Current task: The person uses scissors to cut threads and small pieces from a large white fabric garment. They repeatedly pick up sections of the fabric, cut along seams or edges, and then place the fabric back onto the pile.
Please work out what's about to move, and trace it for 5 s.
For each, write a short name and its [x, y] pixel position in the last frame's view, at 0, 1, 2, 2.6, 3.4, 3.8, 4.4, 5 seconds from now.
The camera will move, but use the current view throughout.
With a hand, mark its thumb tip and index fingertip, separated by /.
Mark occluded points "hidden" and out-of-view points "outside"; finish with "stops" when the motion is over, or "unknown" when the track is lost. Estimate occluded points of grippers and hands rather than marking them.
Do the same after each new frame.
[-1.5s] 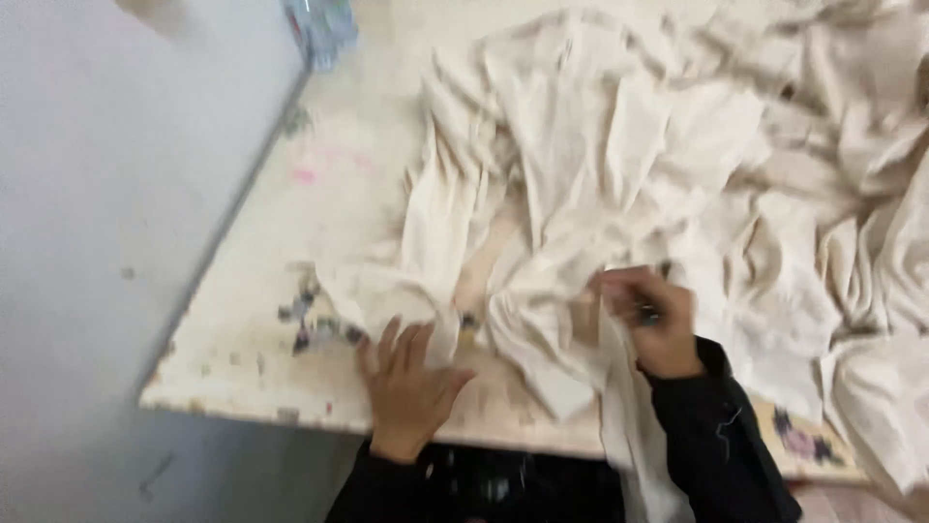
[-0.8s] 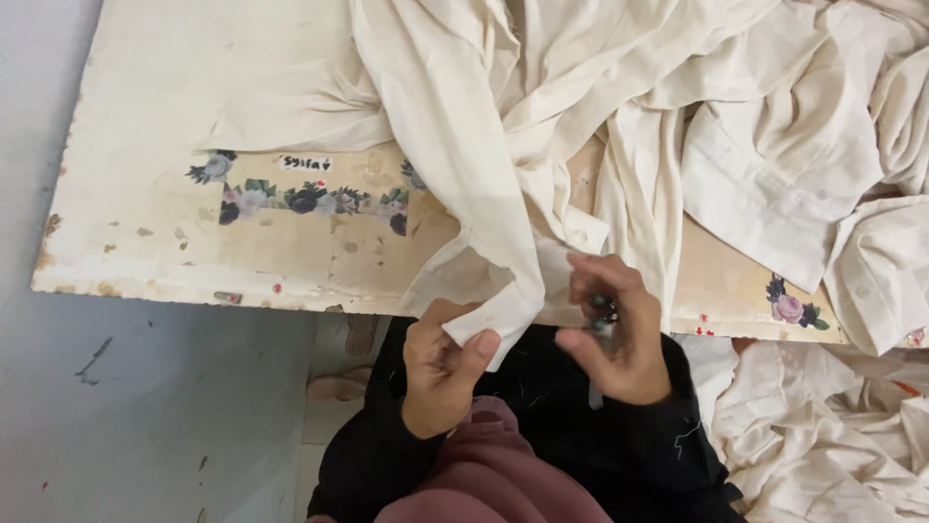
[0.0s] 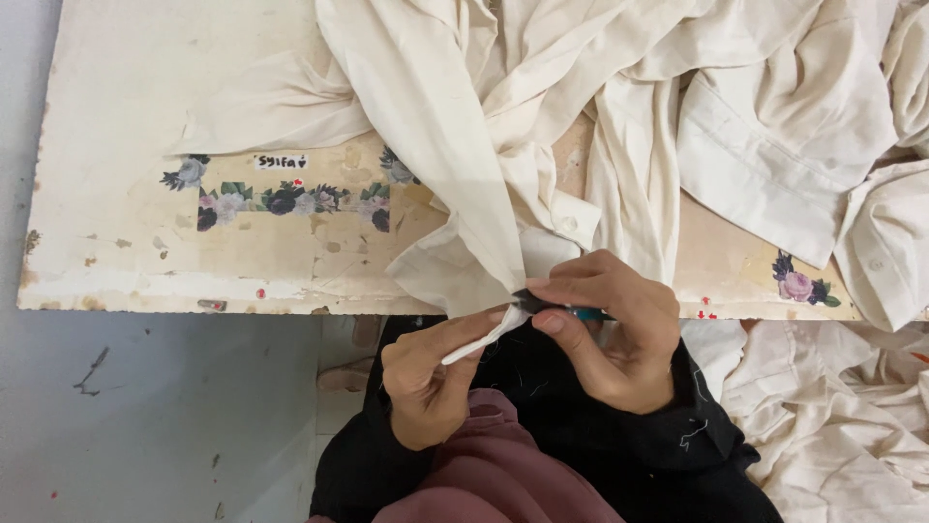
black and teal thread snips: [552, 307] [552, 325] [538, 303] [610, 302] [581, 316] [773, 290] [571, 306] [589, 336]
cream white long-sleeved shirt: [515, 58] [504, 69] [505, 61] [521, 25] [506, 31] [521, 24] [537, 20] [536, 18]
left hand: [477, 341]/[493, 317] [498, 351]/[499, 356] [456, 332]/[393, 293] [428, 305]/[405, 255] [463, 323]/[444, 270] [456, 312]/[427, 256] [480, 313]/[450, 267] [463, 311]/[428, 267]
right hand: [540, 310]/[540, 288] [532, 339]/[541, 299] [484, 321]/[476, 296] [531, 305]/[538, 265] [514, 319]/[520, 274] [682, 297]/[673, 318] [511, 289]/[519, 292] [519, 296]/[528, 280]

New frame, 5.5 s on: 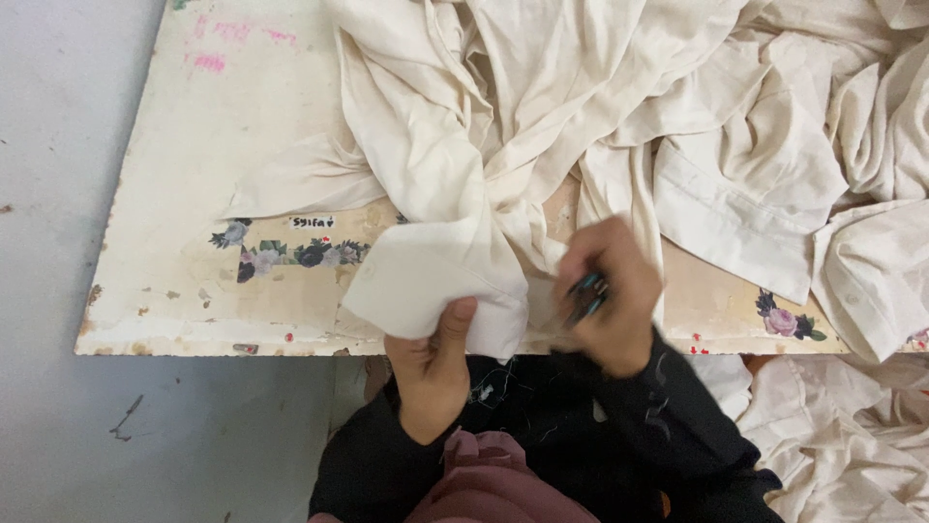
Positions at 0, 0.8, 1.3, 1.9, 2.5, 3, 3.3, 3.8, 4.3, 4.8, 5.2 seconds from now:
black and teal thread snips: [586, 296] [695, 117] [649, 143] [606, 188] [583, 168] [573, 184] [573, 194] [636, 160] [615, 226] [683, 131] [678, 129]
cream white long-sleeved shirt: [530, 87] outside [546, 13] [526, 22] [539, 32] [540, 32] [540, 28] [556, 8] outside [570, 3] [560, 9]
left hand: [468, 305]/[444, 265] [562, 162]/[548, 167] [547, 172]/[541, 174] [537, 166]/[548, 175] [535, 184]/[551, 216] [532, 186]/[544, 221] [531, 179]/[539, 216] [536, 170]/[522, 169] [553, 151]/[529, 129] [549, 159]/[525, 149] [616, 240]/[589, 121]
right hand: [569, 259]/[567, 276] [635, 87]/[669, 1] [597, 126]/[601, 161] [543, 188]/[549, 161] [577, 185]/[565, 154] [561, 191]/[551, 180] [560, 195]/[554, 185] [576, 185]/[580, 181] [597, 194]/[586, 181] [633, 125]/[623, 138] [621, 120]/[611, 120]

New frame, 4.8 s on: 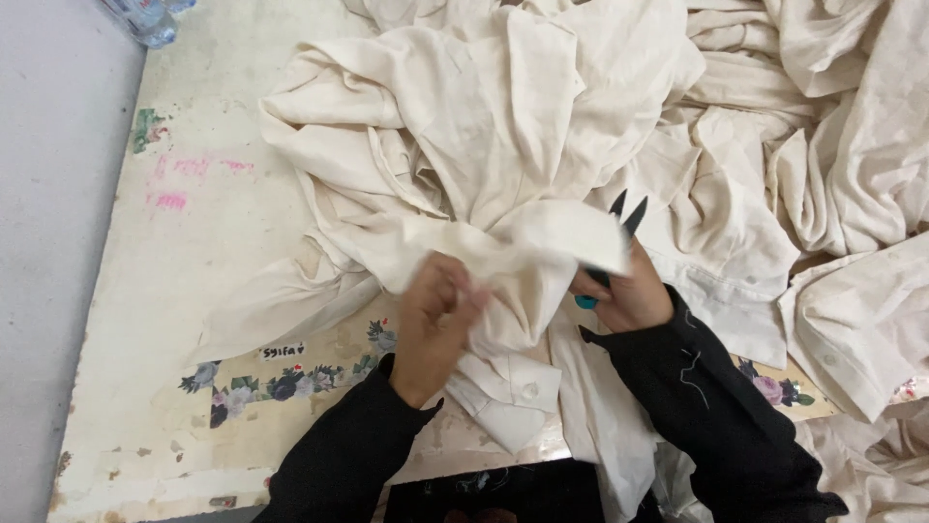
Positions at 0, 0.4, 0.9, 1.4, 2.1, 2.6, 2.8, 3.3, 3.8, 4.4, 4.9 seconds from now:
black and teal thread snips: [617, 240] [609, 245] [599, 256] [649, 228] [580, 238] [548, 255] [547, 263] [559, 301] [554, 312] [538, 309] [540, 312]
cream white long-sleeved shirt: [486, 145] [480, 147] [483, 151] [484, 160] [473, 161] [479, 169] [482, 169] [476, 165] [482, 173] stops
left hand: [489, 295]/[466, 285] [567, 366]/[512, 276] [466, 282]/[474, 269] [463, 284]/[456, 284] [490, 313]/[501, 301] [479, 306]/[496, 295] [482, 310]/[499, 294] [498, 309]/[506, 297] [499, 321]/[504, 310] [495, 303]/[511, 300] [497, 305]/[511, 299]
right hand: [569, 237]/[563, 250] [555, 240]/[546, 238] [549, 253]/[551, 274] [597, 221]/[582, 238] [534, 228]/[535, 209] [527, 234]/[495, 240] [531, 252]/[494, 276] [529, 354]/[554, 263] [535, 312]/[528, 305] [522, 320]/[518, 294] [523, 318]/[520, 299]

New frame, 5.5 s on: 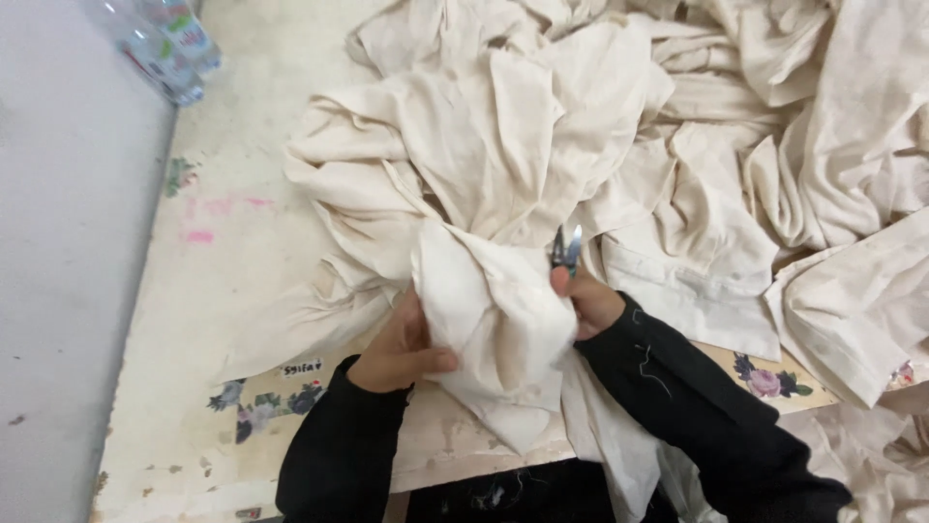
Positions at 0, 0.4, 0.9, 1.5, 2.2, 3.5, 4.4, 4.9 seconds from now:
black and teal thread snips: [565, 256] [577, 191] [464, 316] [493, 315] [511, 287] [530, 278] [534, 276] [525, 293]
cream white long-sleeved shirt: [486, 182] [475, 155] [463, 176] [470, 204] [476, 214] [476, 210] [466, 201] [481, 187]
left hand: [448, 368]/[452, 248] [396, 243]/[369, 187] [441, 240]/[439, 233] [428, 253]/[428, 219] [449, 253]/[446, 252] [490, 274]/[481, 275] [487, 275]/[483, 266] [336, 261]/[325, 259]
right hand: [545, 276]/[531, 287] [547, 197]/[540, 174] [462, 297]/[443, 281] [477, 285]/[457, 290] [506, 288]/[483, 280] [488, 263]/[487, 262] [490, 263]/[492, 265] [482, 311]/[472, 299]

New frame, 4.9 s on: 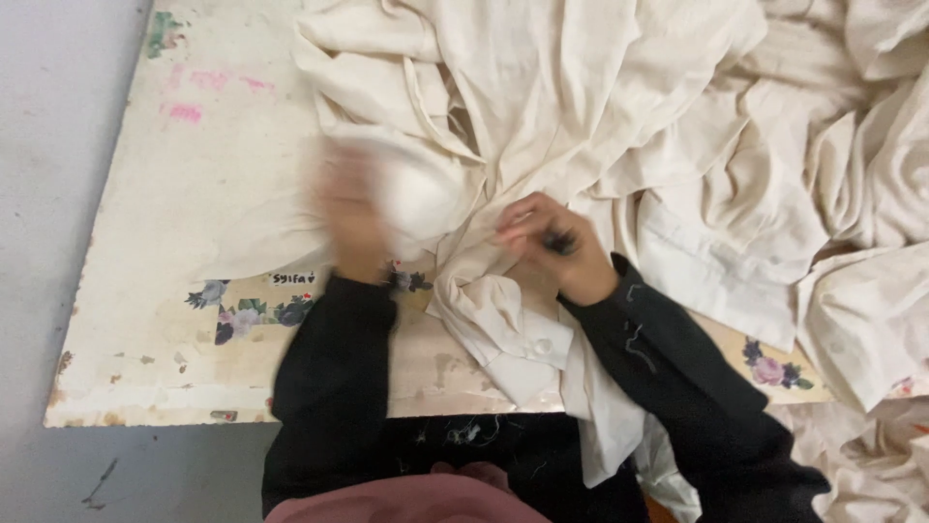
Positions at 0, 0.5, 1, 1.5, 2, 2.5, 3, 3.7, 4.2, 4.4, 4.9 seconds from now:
black and teal thread snips: [557, 241] [768, 171] [817, 200] [870, 48] [834, 103] [809, 140] [786, 152] [507, 380] [450, 184] [618, 72] [650, 98]
cream white long-sleeved shirt: [523, 109] [535, 77] [490, 111] [475, 99] [572, 83] [554, 100] [380, 140] [356, 181] [338, 304] [339, 194] outside
left hand: [343, 165]/[330, 160] [416, 203]/[390, 147] [352, 173]/[289, 110] [273, 117]/[228, 102] unknown
right hand: [505, 253]/[496, 237] [780, 196]/[795, 177] [768, 166]/[810, 133] [853, 28]/[839, 8] outside [751, 132]/[820, 86] [753, 144]/[782, 100] [490, 397]/[458, 376] [429, 196]/[410, 169] [604, 88]/[593, 44] outside

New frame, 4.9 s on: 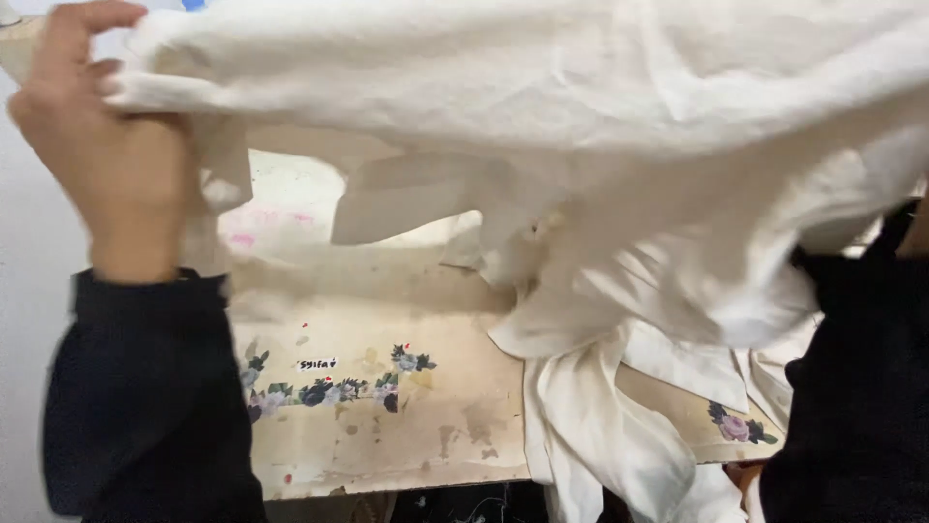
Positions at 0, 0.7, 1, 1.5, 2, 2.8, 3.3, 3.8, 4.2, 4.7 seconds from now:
black and teal thread snips: [572, 214] [609, 238] [510, 319] [537, 307] [548, 319] [510, 298] [508, 300] [529, 315] stops
cream white long-sleeved shirt: [552, 109] [468, 228] [453, 229] [469, 212] [465, 215] [464, 222] [465, 223] [464, 218] [467, 225] [464, 226]
left hand: [168, 62]/[158, 31] [367, 282]/[344, 319] [410, 321]/[375, 326] [481, 290]/[467, 292] [474, 318]/[465, 288] [468, 326]/[455, 294] [471, 332]/[456, 299] [486, 331]/[463, 306] [494, 330]/[491, 316] [494, 322]/[478, 299]
right hand: [790, 58]/[790, 35] [574, 245]/[568, 226] [498, 327]/[490, 294] [503, 313]/[504, 283] [516, 301]/[511, 302] [509, 305]/[510, 291] [510, 302]/[510, 294] [506, 309]/[507, 293] [500, 307]/[506, 304] [496, 321]/[499, 294]

